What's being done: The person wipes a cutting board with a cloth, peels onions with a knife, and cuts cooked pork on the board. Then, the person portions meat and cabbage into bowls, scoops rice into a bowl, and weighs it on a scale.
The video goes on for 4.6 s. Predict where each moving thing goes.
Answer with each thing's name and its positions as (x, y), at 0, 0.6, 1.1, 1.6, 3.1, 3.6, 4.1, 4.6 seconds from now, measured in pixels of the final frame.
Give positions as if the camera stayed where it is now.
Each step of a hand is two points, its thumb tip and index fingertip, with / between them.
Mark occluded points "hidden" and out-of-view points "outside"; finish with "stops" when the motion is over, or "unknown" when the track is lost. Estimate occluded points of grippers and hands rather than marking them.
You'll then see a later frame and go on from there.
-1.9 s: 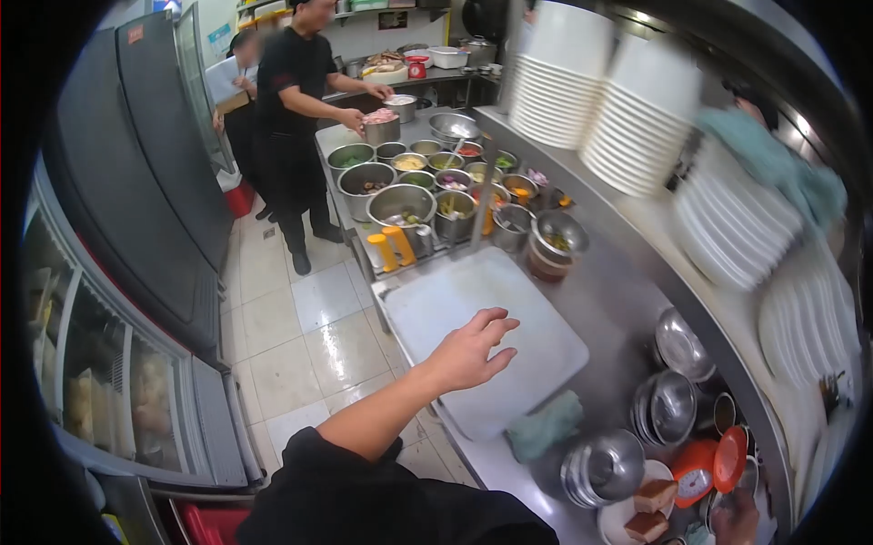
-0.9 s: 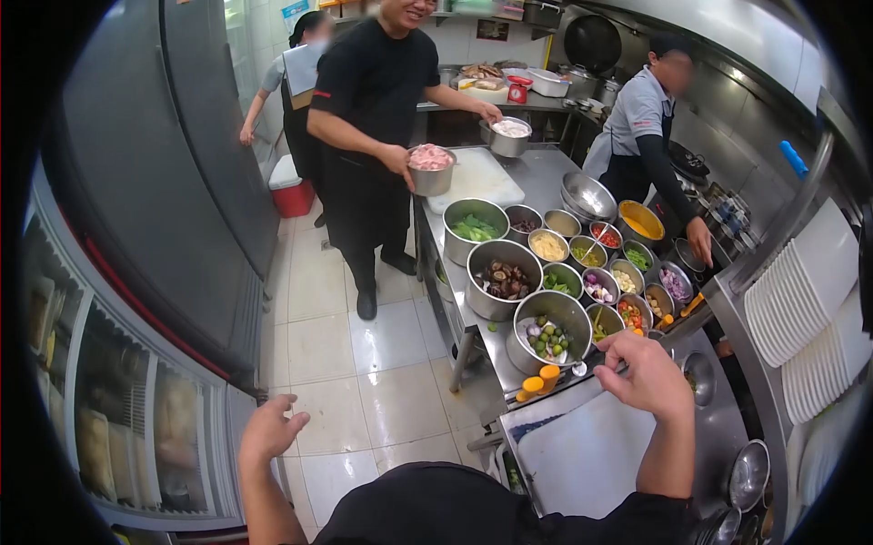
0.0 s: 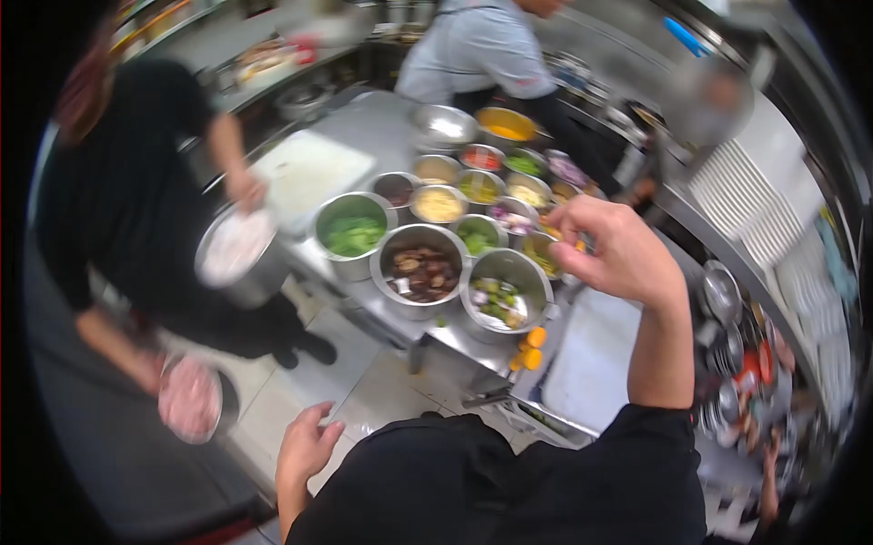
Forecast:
green cloth: hidden (679, 405) (666, 325) (360, 149) (306, 205) (298, 137) (387, 148) (362, 132)
thick white cutting board: (307, 177) (307, 177) (307, 177) (307, 177) (291, 176) (293, 177) (288, 170) (293, 167)
left hand: (340, 426)/(328, 407) (370, 397)/(362, 393) (310, 366)/(304, 375) (221, 266)/(219, 272) (239, 192)/(257, 164) (238, 191)/(258, 167) (234, 189)/(257, 166) (238, 163)/(251, 167)
right hand: (563, 248)/(583, 244) (684, 391)/(695, 381) (672, 326)/(676, 310) (337, 139)/(339, 122) (279, 190)/(292, 180) (281, 127)/(295, 124) (359, 139)/(374, 137) (337, 121)/(350, 118)

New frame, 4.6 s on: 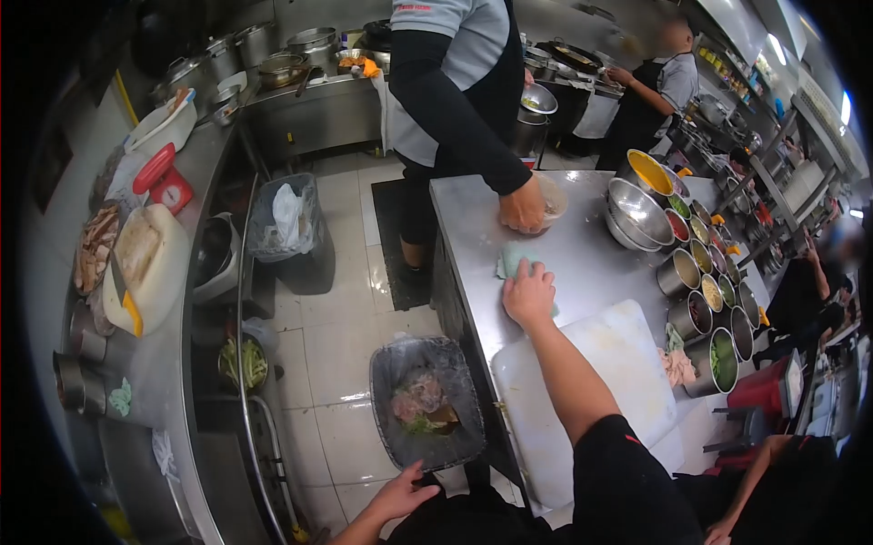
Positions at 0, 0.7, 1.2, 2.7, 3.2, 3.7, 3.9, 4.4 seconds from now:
green cloth: (518, 266) (629, 310) (464, 386) (485, 486) (626, 435) (631, 335) (598, 308) (582, 282)
left hand: (439, 489)/(418, 462) (541, 486)/(500, 431) (541, 484)/(539, 459) (539, 372)/(530, 335) (538, 380)/(523, 342) (533, 387)/(510, 348) (541, 387)/(513, 349) (538, 386)/(496, 354)
right hand: (506, 282)/(520, 264) (633, 328)/(640, 308) (478, 415)/(474, 392) (499, 497)/(496, 481) (633, 454)/(641, 439) (640, 352)/(641, 334) (600, 313)/(593, 298) (595, 299)/(592, 273)

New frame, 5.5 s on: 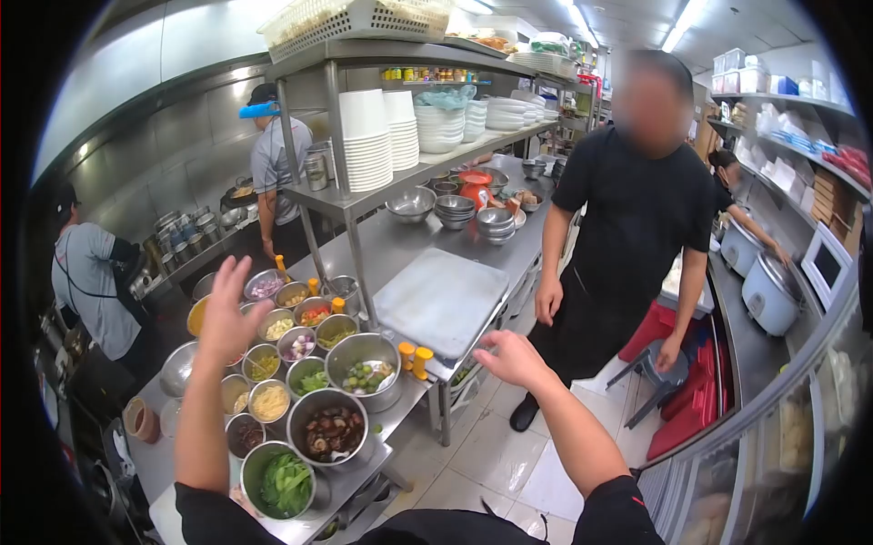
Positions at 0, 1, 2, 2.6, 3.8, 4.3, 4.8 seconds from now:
small white square dish: hidden hidden hidden (242, 389) (184, 409) (216, 402) (216, 402)
left hand: (264, 308)/(246, 260) (295, 302)/(266, 293) (340, 363)/(312, 373) (367, 539)/outside outside outside outside
right hand: (478, 355)/(485, 343) (477, 110)/(478, 104) (511, 127)/(508, 120) (258, 359)/(248, 345) (142, 462)/(144, 449) outside/(272, 541) (385, 518)/(395, 514)

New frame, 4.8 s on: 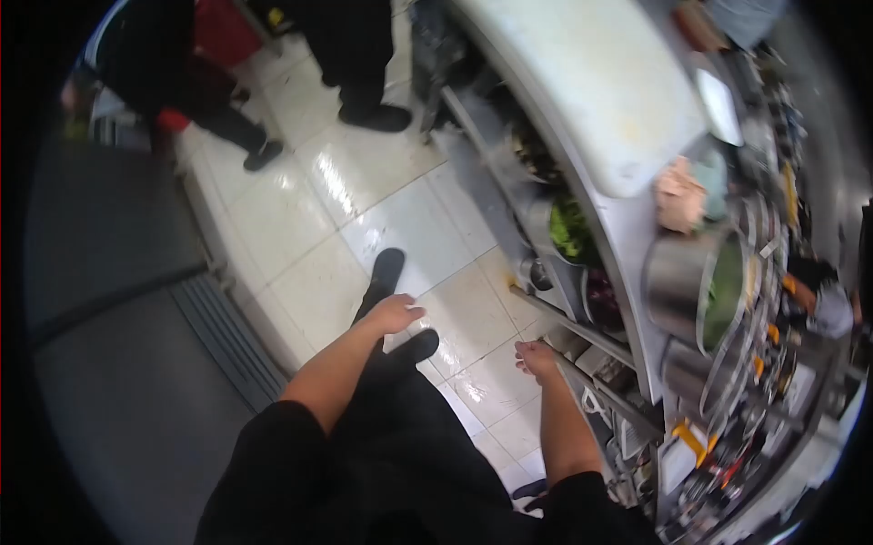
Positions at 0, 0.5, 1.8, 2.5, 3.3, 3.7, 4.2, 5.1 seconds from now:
colander of red onions: (602, 300) (527, 224) (459, 240) (610, 71) (573, 124) (592, 97) (566, 114) (566, 114)
single red onion: hidden hidden hidden (533, 5) (571, 30) outside stops
left hand: (423, 311)/(411, 304) (513, 227)/(502, 225) (416, 247)/(415, 227) outside outside outside outside outside
right hand: (515, 343)/(516, 352) (513, 278)/(512, 282) (515, 245)/(508, 257) (713, 159)/(656, 160) (762, 93)/(757, 143) outside/(749, 47) unknown

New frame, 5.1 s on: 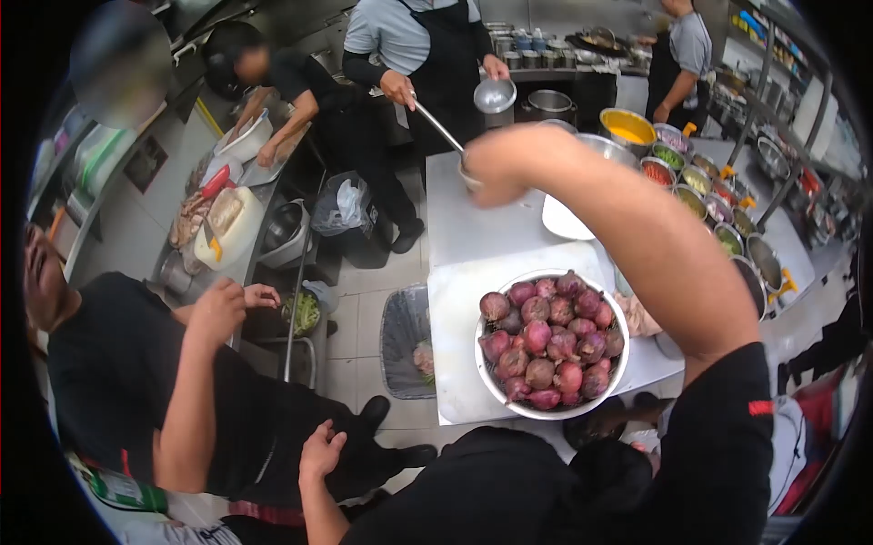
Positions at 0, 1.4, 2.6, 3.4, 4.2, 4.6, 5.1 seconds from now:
small white square dish: (566, 218) (514, 221) (529, 219) stops
left hand: (342, 437)/(328, 423) (389, 503)/(384, 494) (292, 381)/(290, 362) (287, 427)/(286, 403) (232, 369)/(221, 368) (169, 263)/(158, 270) (68, 201)/(60, 206)
right hand: (489, 216)/(507, 206) (498, 250)/(497, 233) (321, 329)/(322, 308) (239, 327)/(248, 306) (343, 266)/(354, 261) (296, 311)/(299, 304) (319, 277)/(332, 276)

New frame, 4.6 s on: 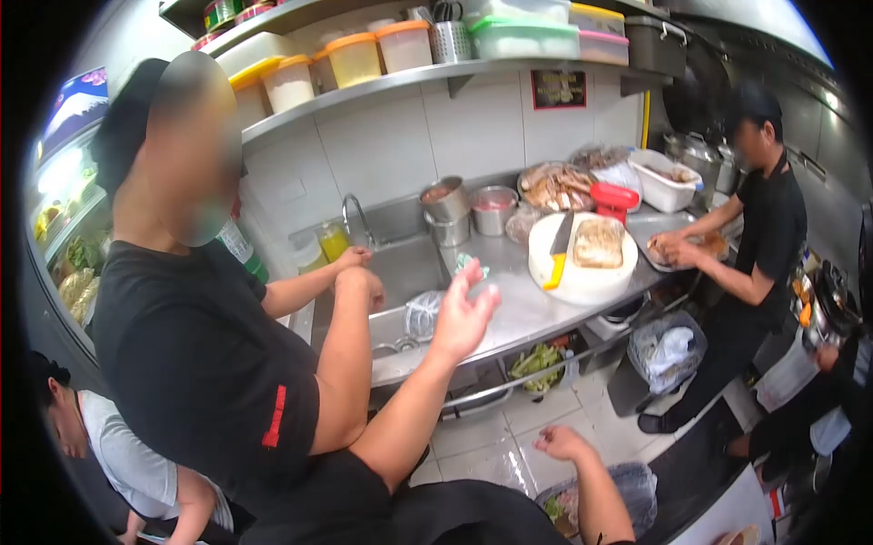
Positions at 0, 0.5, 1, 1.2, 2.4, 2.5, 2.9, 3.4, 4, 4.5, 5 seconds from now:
small paring knife: hidden hidden hidden hidden outside outside outside outside (622, 536) stops
single red onion: outside outside outside outside outside outside outside outside outside outside (597, 544)
left hand: (493, 290)/(472, 264) (428, 28)/(414, 23) unknown
right hand: (533, 444)/(544, 433) (585, 426)/(592, 434) unknown

